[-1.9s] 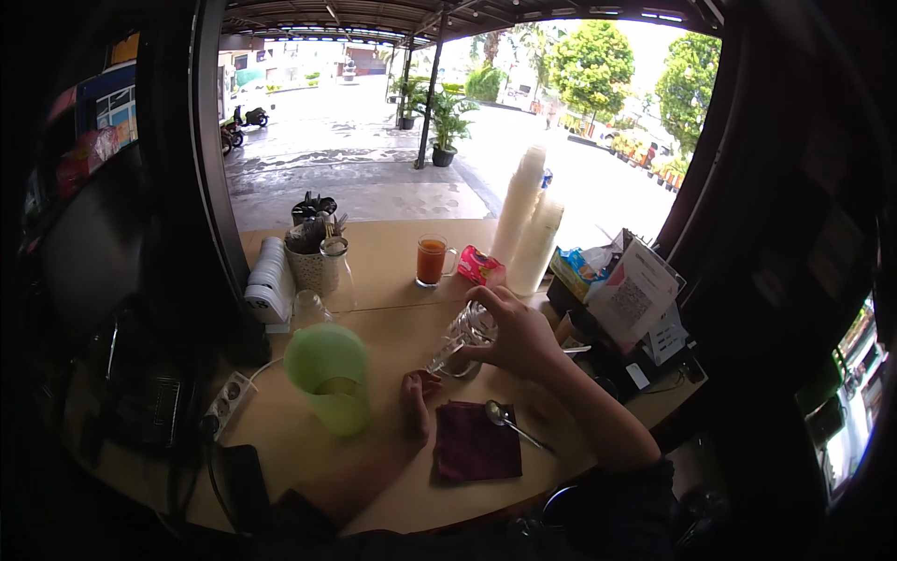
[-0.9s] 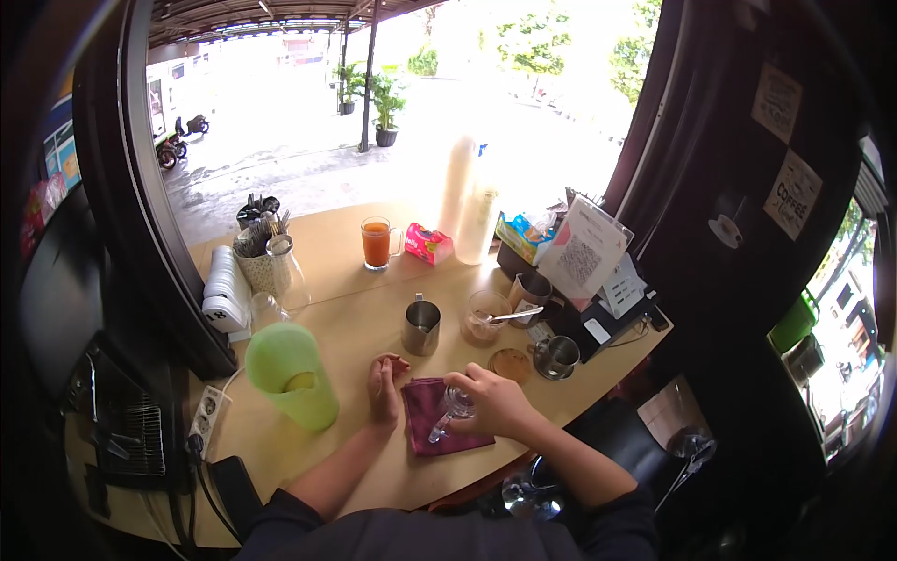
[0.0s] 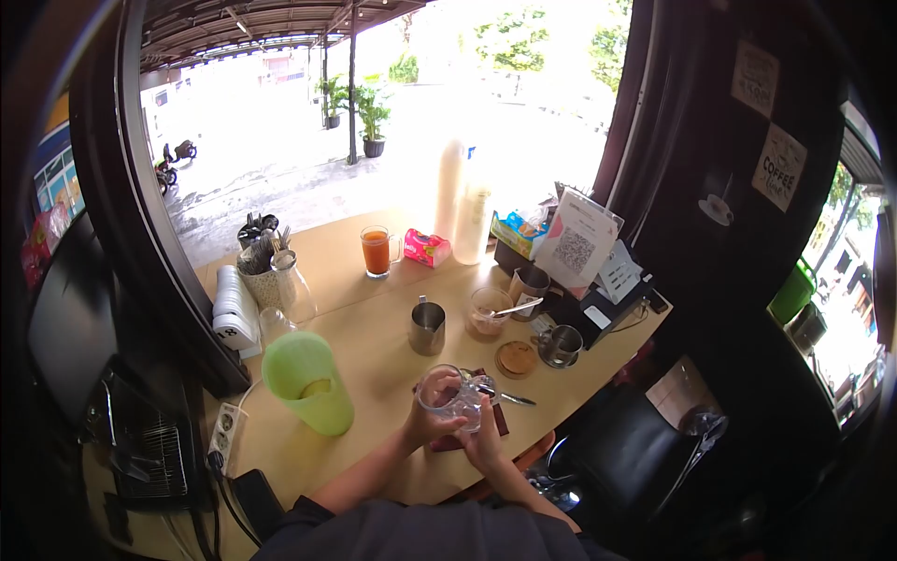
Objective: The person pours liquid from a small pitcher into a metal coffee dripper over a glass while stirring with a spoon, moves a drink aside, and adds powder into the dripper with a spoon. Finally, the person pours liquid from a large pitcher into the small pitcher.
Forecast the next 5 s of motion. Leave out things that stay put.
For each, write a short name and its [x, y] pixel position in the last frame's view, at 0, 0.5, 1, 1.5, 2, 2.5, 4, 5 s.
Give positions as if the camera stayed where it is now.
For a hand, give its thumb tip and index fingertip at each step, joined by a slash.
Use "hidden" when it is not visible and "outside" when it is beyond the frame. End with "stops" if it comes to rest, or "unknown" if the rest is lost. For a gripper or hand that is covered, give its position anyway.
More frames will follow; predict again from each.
metal coffee dripper: [561, 345] [561, 345] [561, 345] [561, 345] [561, 345] [564, 340] [490, 363] [470, 383]
left hand: [467, 421]/[453, 378] [476, 428]/[465, 377] [478, 429]/[467, 376] [476, 432]/[467, 377] [432, 393]/[449, 364] [433, 387]/[452, 368] [449, 419]/[454, 367] [469, 424]/[468, 383]
right hand: [486, 397]/[459, 396] [485, 397]/[483, 397] [487, 396]/[485, 397] [508, 405]/[506, 392] [564, 361]/[590, 346] [548, 345]/[585, 329] [471, 382]/[515, 331] [456, 401]/[486, 343]

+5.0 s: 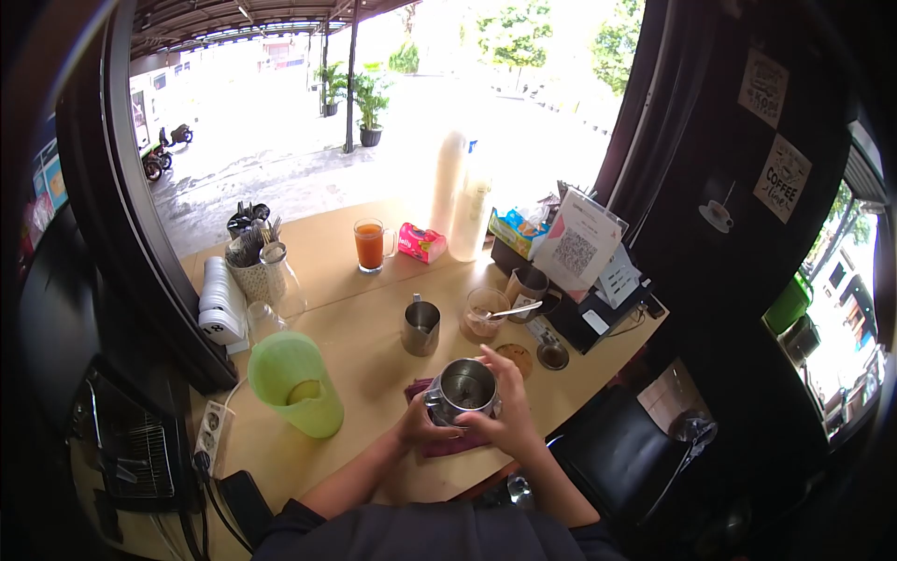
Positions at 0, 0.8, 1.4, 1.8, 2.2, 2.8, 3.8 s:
left hand: [463, 431]/[462, 388] [445, 437]/[442, 367] [448, 430]/[435, 367] [447, 429]/[437, 368] [449, 428]/[443, 368] unknown
right hand: [451, 410]/[485, 351] [520, 303]/[517, 301] [510, 304]/[510, 308] [510, 303]/[508, 309] [526, 307]/[523, 310] [543, 308]/[536, 312] [549, 308]/[542, 312]

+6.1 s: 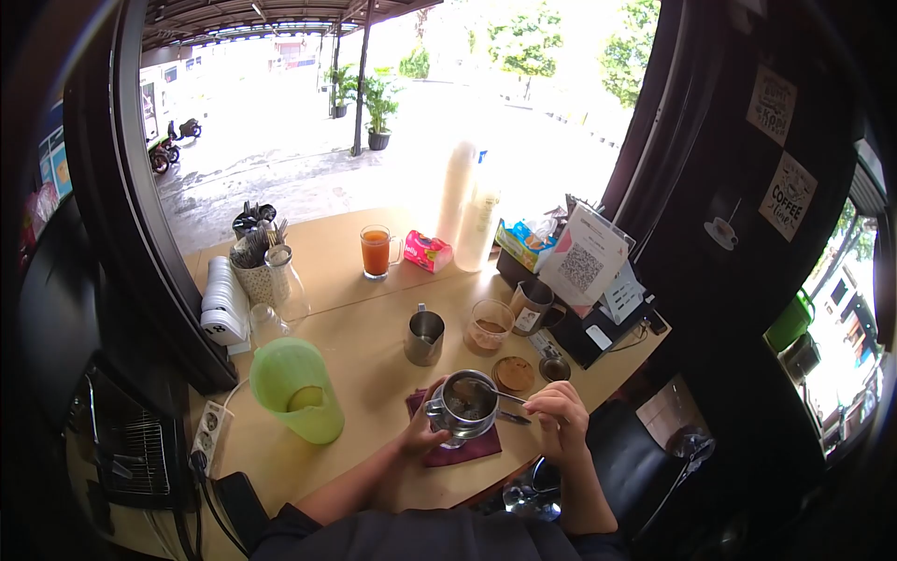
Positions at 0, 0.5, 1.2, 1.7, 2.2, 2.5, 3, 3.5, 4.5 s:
metal powder spoon: [507, 397] [547, 359] [511, 325] [506, 327] [507, 331] [515, 326] [521, 319] [537, 321] [513, 402]
right hand: [529, 410]/[530, 405] [588, 368]/[576, 365] [526, 315]/[519, 319] [526, 317]/[521, 322] [536, 315]/[528, 322] [549, 315]/[540, 320] [548, 312]/[540, 316] [568, 317]/[560, 318] [555, 391]/[546, 395]

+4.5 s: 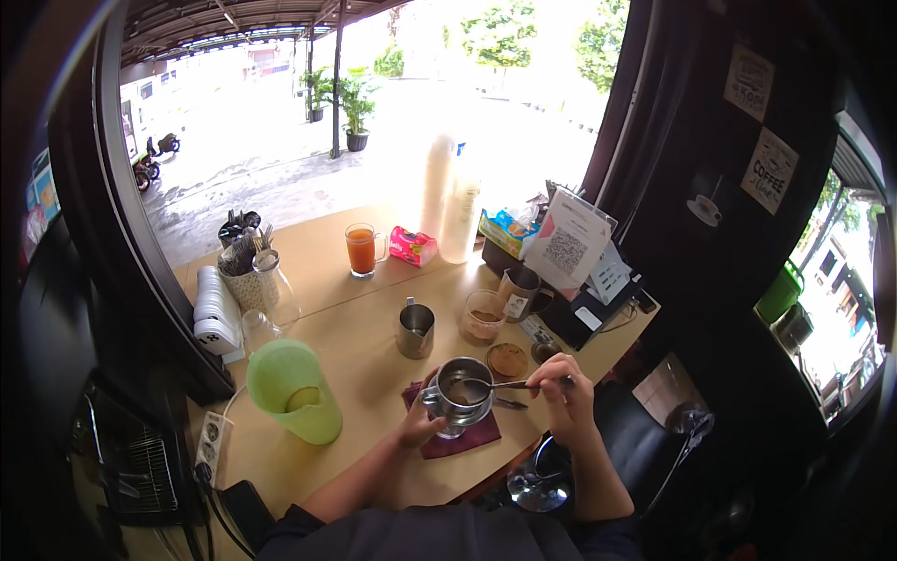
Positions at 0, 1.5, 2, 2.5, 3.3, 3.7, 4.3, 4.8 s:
metal powder spoon: [507, 384] [504, 391] [518, 386] [511, 311] [501, 318] [501, 319] [508, 318] [510, 316]
right hand: [548, 371]/[539, 375] [524, 397]/[526, 397] [568, 376]/[555, 377] [539, 303]/[532, 307] [517, 309]/[512, 312] [520, 308]/[514, 313] [527, 308]/[521, 313] [530, 306]/[523, 312]

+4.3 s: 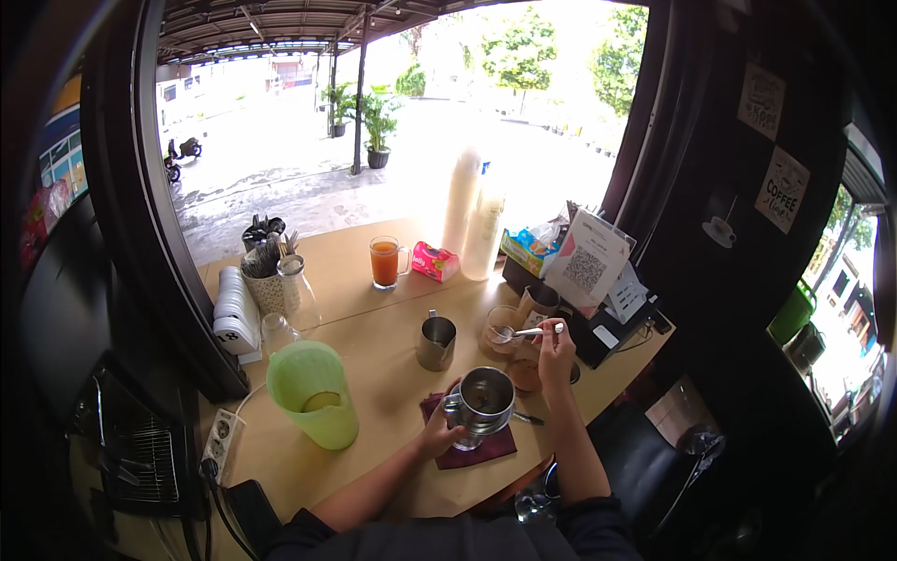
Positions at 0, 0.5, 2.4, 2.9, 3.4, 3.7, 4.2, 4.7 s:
metal powder spoon: [528, 332] [531, 330] [520, 384] [517, 389] [555, 347] [537, 328] [525, 336] [525, 336]
right hand: [547, 323]/[541, 328] [551, 322]/[544, 327] [544, 394]/[545, 392] [540, 398]/[540, 396] [606, 345]/[592, 349] [560, 324]/[556, 325] [554, 361]/[561, 351] [550, 389]/[546, 392]

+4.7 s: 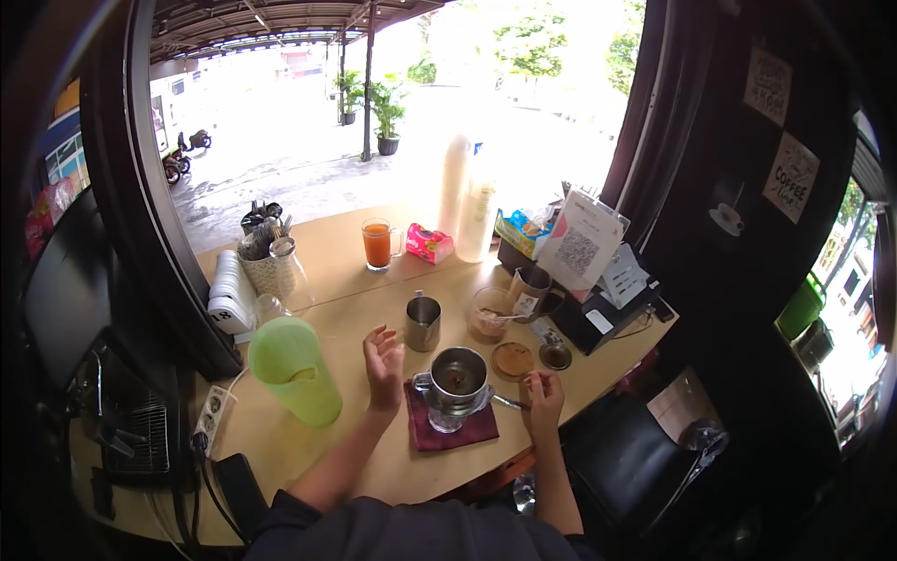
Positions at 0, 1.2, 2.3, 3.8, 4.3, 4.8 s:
metal stirring spoon: [509, 401] [497, 397] [502, 403] [504, 381] [488, 377] [487, 378]
small steel pitcher: [422, 321] [422, 325] [437, 291] [448, 308] [451, 311] [455, 316]
left hand: [401, 345]/[382, 325] [435, 355]/[404, 314] [446, 327]/[425, 265] [447, 342]/[438, 278] [442, 338]/[440, 278] [443, 336]/[443, 280]
right hand: [536, 374]/[532, 376] [508, 388]/[510, 388] [490, 406]/[497, 396] [525, 396]/[512, 388] [486, 390]/[486, 378] [487, 386]/[484, 378]

